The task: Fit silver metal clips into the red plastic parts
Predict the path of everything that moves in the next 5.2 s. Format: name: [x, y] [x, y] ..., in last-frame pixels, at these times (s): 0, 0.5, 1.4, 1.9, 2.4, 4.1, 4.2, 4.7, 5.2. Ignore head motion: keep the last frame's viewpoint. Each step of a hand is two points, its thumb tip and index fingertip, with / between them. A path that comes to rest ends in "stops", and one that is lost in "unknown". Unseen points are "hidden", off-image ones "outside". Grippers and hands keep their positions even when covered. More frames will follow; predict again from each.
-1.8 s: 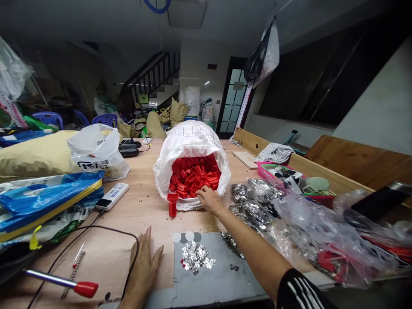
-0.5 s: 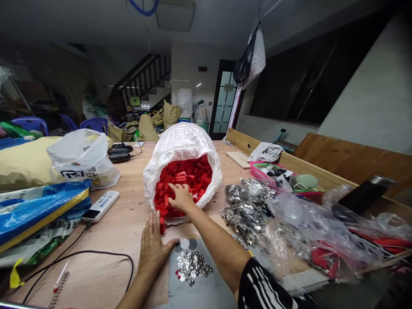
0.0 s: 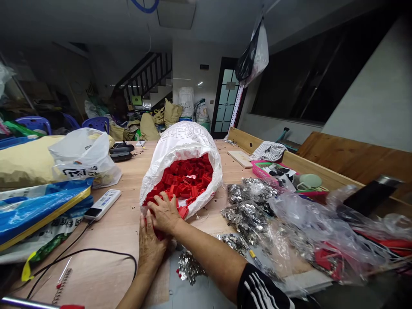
left hand: [169, 230]/[148, 211] [169, 229]/[146, 211] [169, 231]/[153, 212] [167, 229]/[149, 213] [166, 231]/[151, 214] [165, 228]/[149, 213] [164, 227]/[148, 213] [157, 228]/[147, 214] [152, 227]/[146, 215]
right hand: [150, 214]/[149, 206] [160, 196]/[156, 186] [165, 187]/[170, 174] [183, 170]/[185, 167] [191, 160]/[197, 157] unknown

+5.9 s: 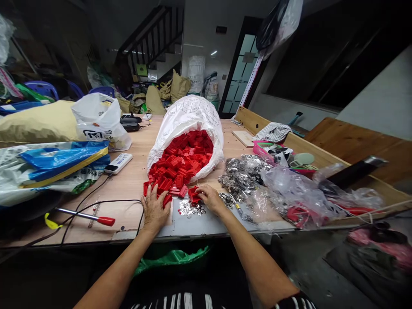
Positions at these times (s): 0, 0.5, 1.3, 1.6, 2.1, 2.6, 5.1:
small yellow-handled screwdriver: [238, 207] [238, 207] [238, 207] [238, 207] [238, 208] [279, 208] hidden
left hand: [168, 200]/[167, 192] [165, 198]/[162, 191] [168, 201]/[167, 194] [166, 201]/[166, 196] [163, 200]/[161, 195] [179, 207]/[182, 200] [174, 250]/[177, 249]
right hand: [199, 194]/[194, 193] [199, 187]/[195, 185] [174, 194]/[173, 188] [229, 202]/[227, 200] [239, 211]/[236, 205] [272, 210]/[275, 207] [186, 256]/[179, 256]

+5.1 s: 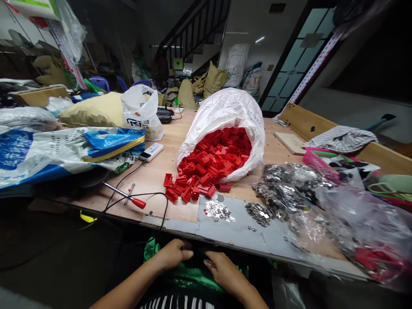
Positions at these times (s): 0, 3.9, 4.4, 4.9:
left hand: [197, 252]/[199, 251] outside [10, 219]/[18, 208] outside/[132, 305]

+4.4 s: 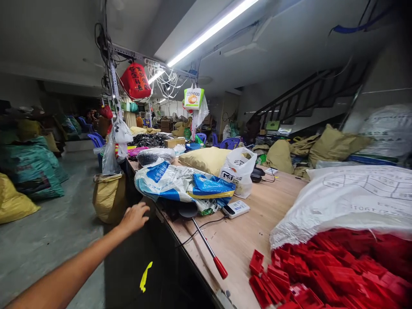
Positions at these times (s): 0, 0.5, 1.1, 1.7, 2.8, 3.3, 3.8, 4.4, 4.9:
left hand: [146, 217]/[150, 211] outside outside outside outside outside outside outside outside

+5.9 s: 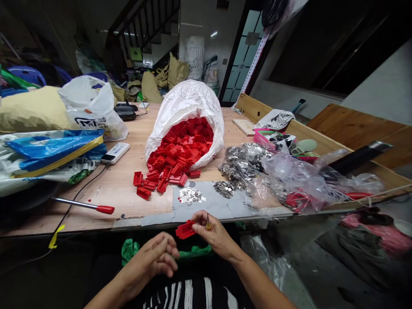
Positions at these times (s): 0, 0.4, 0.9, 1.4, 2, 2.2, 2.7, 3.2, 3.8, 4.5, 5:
red plastic housing: [186, 229] [189, 233] [183, 229] [182, 233] [176, 234] [174, 233] [171, 229] [172, 231] [168, 222] [174, 215] [174, 214]
small yellow-handled screwdriver: [209, 223] [211, 229] [206, 226] [204, 226] hidden hidden hidden hidden hidden [198, 209] [197, 214]
silver metal clip: hidden hidden hidden hidden hidden hidden hidden [201, 197] [204, 196] [182, 213] [181, 216]
right hand: [192, 226]/[193, 223] [196, 228]/[196, 226] [191, 226]/[190, 223] [190, 226]/[191, 225] [198, 194]/[196, 192] [200, 194]/[199, 194] [204, 194]/[202, 195] [203, 196]/[203, 196] [207, 196]/[204, 196] [183, 212]/[183, 214] [182, 216]/[182, 218]

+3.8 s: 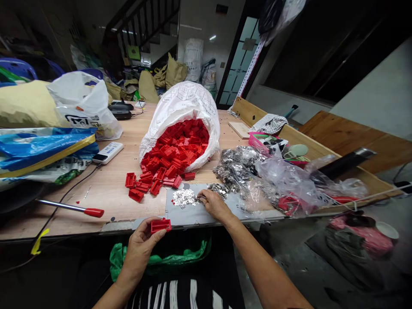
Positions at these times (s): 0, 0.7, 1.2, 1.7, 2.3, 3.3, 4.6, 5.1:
red plastic housing: [160, 226] [166, 219] [166, 217] [169, 218] [171, 212] [171, 214] [154, 217] [161, 223]
small yellow-handled screwdriver: hidden [191, 213] [190, 217] [191, 217] [186, 218] [184, 219] [192, 217] hidden
silver metal clip: [198, 198] [175, 216] [174, 220] hidden hidden hidden hidden hidden
silver metal clip: hidden hidden hidden hidden hidden hidden [185, 213] [171, 218]
left hand: [164, 229]/[160, 220] [168, 220]/[166, 207] [166, 216]/[168, 202] [170, 220]/[170, 204] [174, 220]/[178, 205] [174, 221]/[176, 209] [161, 218]/[158, 211] [158, 216]/[162, 215]
right hand: [201, 199]/[198, 199] [176, 216]/[176, 218] [175, 220]/[175, 222] [180, 224]/[180, 214] [185, 220]/[179, 218] [183, 220]/[179, 218] [188, 219]/[184, 217] [169, 225]/[163, 216]

